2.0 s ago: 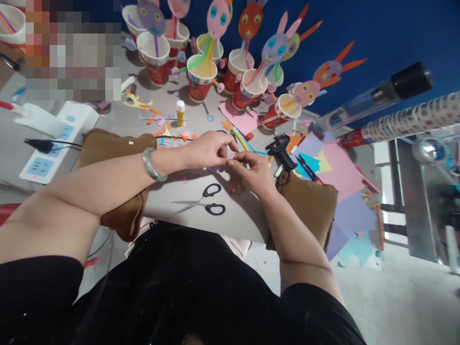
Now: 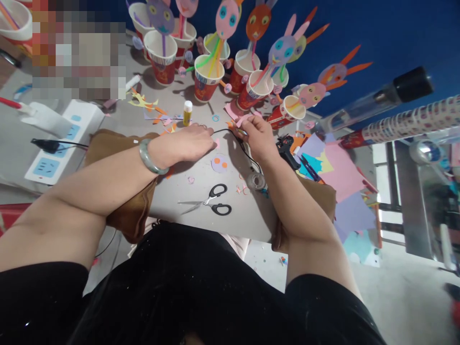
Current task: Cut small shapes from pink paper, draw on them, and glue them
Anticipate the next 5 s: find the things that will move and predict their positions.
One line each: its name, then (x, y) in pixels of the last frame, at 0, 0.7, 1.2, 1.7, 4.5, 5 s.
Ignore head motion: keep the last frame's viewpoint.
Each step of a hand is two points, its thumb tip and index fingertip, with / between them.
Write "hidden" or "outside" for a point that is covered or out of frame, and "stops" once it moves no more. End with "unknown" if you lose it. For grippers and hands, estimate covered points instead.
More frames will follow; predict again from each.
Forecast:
yellow marker pen: (240, 135) (240, 135) (240, 135) (240, 135) (229, 140) (226, 140)
right hand: (237, 120)/(239, 129) (238, 128)/(243, 136) (230, 150)/(224, 153) (229, 151)/(229, 158) (218, 145)/(222, 142) (215, 146)/(220, 145)

